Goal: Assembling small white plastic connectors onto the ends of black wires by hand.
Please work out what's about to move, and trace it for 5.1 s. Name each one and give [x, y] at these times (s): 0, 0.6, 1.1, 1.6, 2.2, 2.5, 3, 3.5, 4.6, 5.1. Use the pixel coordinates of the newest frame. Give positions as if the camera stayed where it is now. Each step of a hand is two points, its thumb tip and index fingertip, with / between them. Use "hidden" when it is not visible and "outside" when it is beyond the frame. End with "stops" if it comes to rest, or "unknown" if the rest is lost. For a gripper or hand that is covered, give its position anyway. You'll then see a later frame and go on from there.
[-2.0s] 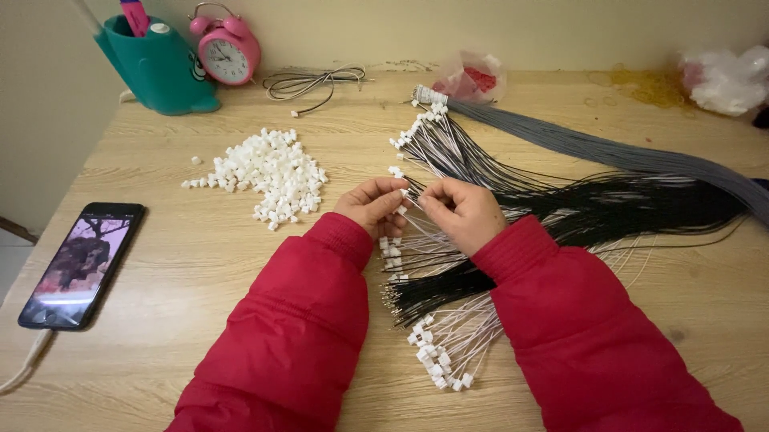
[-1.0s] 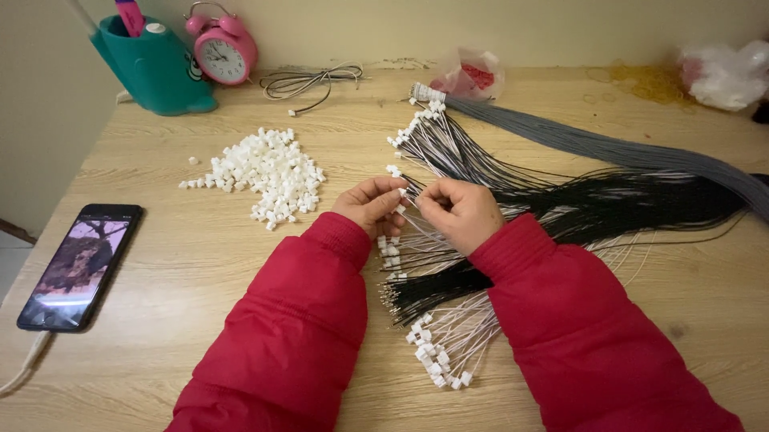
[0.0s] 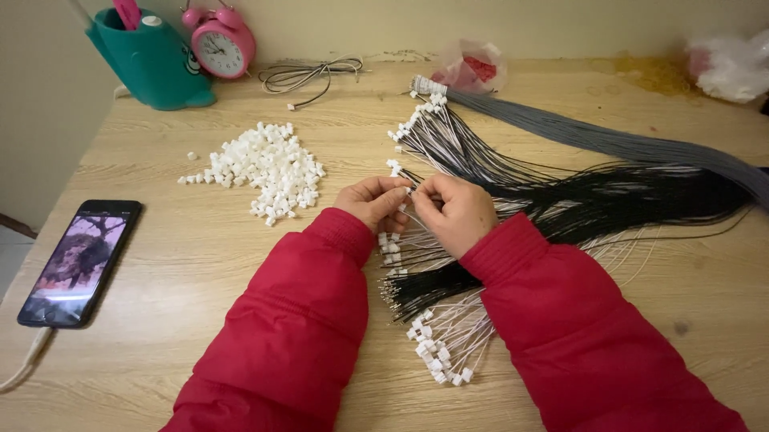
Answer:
bunch of white wires with connectors: [415, 220] [416, 212] [415, 213] [409, 206] [408, 205] [412, 208] [407, 206] [407, 204] [410, 206] [415, 216]
left hand: [404, 191]/[407, 185] [399, 187]/[401, 174] [399, 189]/[403, 177] [401, 191]/[408, 177] [400, 200]/[405, 179] [400, 197]/[405, 182] [399, 195]/[405, 179] [395, 177]/[402, 179] [407, 188]/[407, 180] [401, 186]/[406, 180]
right hand: [417, 194]/[421, 202] [430, 185]/[425, 182] [416, 207]/[415, 203] [405, 207]/[409, 203] [414, 209]/[416, 205] [418, 202]/[417, 206] [415, 213]/[411, 208] [420, 207]/[419, 203] [405, 249]/[411, 247] [421, 196]/[419, 190]

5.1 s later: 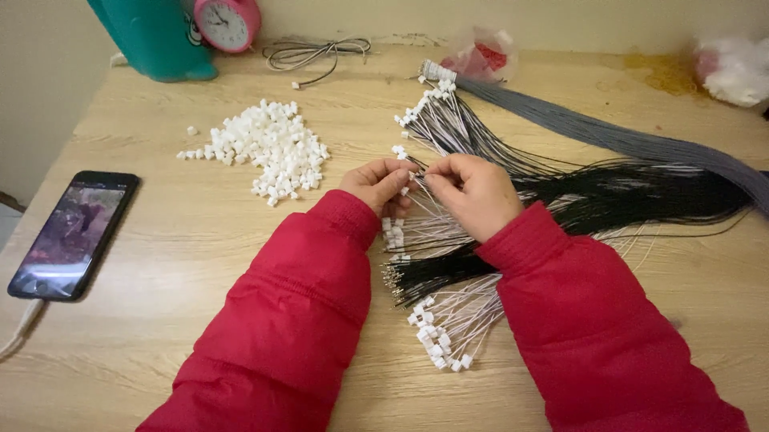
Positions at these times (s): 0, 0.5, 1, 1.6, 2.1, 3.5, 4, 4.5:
right hand: [429, 181]/[426, 176] [430, 181]/[431, 179] [428, 180]/[431, 178] [425, 182]/[430, 185] [424, 180]/[426, 184] [412, 245]/[418, 242] [433, 184]/[432, 179] [431, 192]/[429, 193]

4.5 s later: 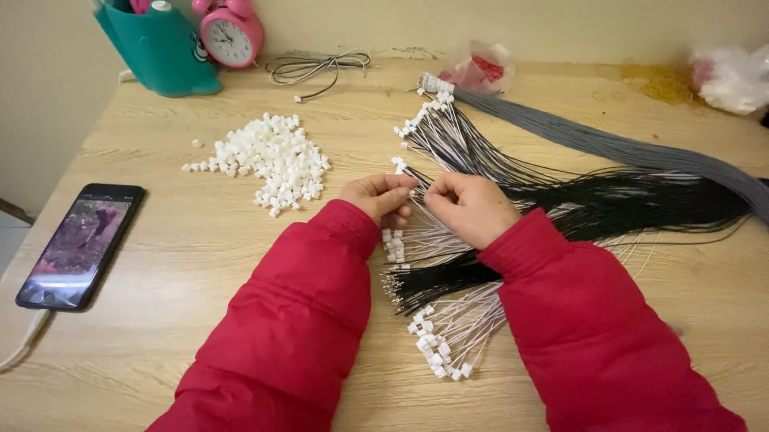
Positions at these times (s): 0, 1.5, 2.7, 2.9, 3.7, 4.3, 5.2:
bunch of white wires with connectors: [422, 206] [416, 202] [420, 205] [411, 201] [417, 190] [412, 198] [413, 191]
right hand: [430, 202]/[428, 203] [427, 193]/[427, 199] [434, 195]/[435, 187] [421, 203]/[423, 195] [428, 198]/[425, 196] [419, 220]/[423, 214] [415, 224]/[409, 222]

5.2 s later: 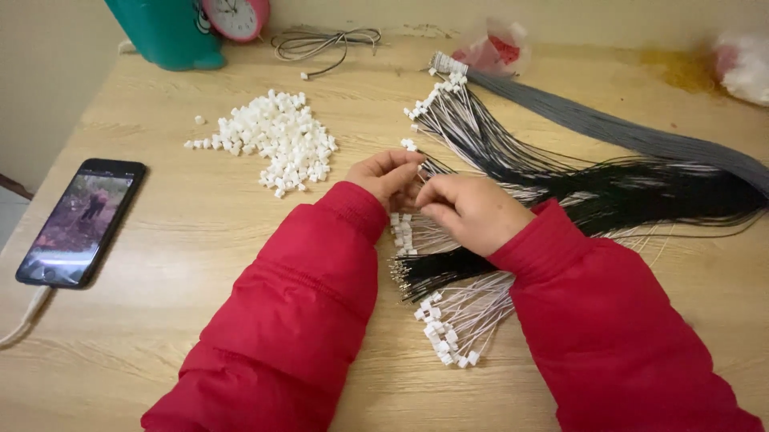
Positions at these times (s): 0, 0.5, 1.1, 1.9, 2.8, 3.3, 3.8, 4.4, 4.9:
bunch of white wires with connectors: [423, 175] [428, 183] [429, 183] [424, 182] [429, 188] [425, 191] [421, 185] hidden hidden
black wire: hidden [432, 172] [433, 171] [429, 174] [462, 154] hidden hidden hidden hidden
bunch of black and white wires with connectors: hidden [425, 156] [425, 156] [425, 156] [425, 156] [425, 156] [427, 174] [434, 169] [441, 152]
left hand: [418, 167]/[421, 158] [415, 170]/[417, 159] [415, 171]/[417, 161] [417, 174]/[419, 165] [407, 182]/[413, 154] [405, 181]/[413, 153] [405, 177]/[412, 144] [399, 184]/[419, 153] [421, 161]/[433, 146]
right hand: [426, 209]/[419, 206] [439, 179]/[440, 178] [442, 174]/[441, 176] [435, 175]/[438, 183] [469, 159]/[467, 153] [432, 185]/[436, 176] [434, 185]/[435, 184] [439, 180]/[438, 180] [438, 199]/[432, 198]

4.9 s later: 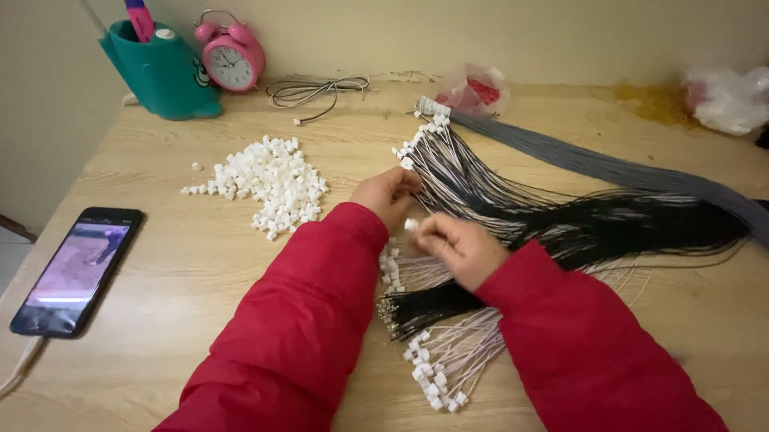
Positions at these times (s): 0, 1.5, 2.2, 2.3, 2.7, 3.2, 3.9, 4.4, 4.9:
few black wires: hidden hidden hidden hidden hidden hidden [411, 234] [424, 204] [423, 214]
left hand: [409, 201]/[419, 185] [396, 211]/[399, 202] [385, 207]/[386, 192] [389, 203]/[392, 195] [400, 206]/[401, 200] [399, 207]/[404, 196] [397, 210]/[403, 199] [401, 202]/[406, 194] [406, 208]/[406, 202]
right hand: [423, 239]/[419, 238] [417, 210]/[414, 208] [424, 205]/[431, 206] [425, 207]/[432, 207] [437, 203]/[439, 202] [398, 285]/[401, 278] [421, 236]/[418, 241] [416, 209]/[417, 210] [413, 219]/[413, 214]

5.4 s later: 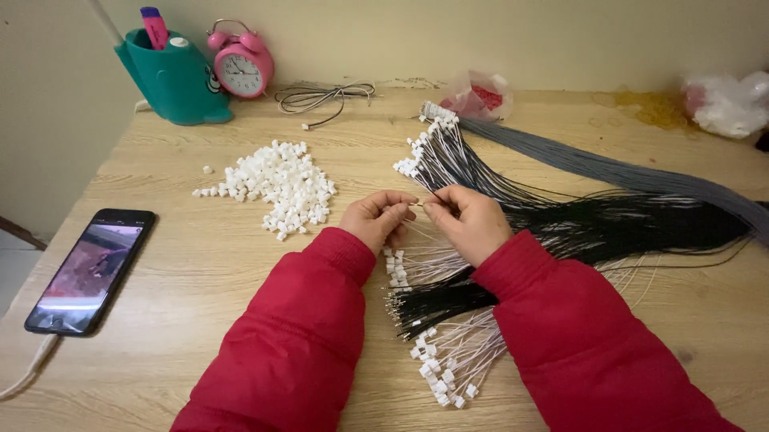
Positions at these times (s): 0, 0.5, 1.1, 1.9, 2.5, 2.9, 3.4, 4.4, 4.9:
few black wires: [433, 203] [438, 201] [435, 207] [435, 208] [434, 208] [433, 207] [433, 207] [422, 220] [419, 210]

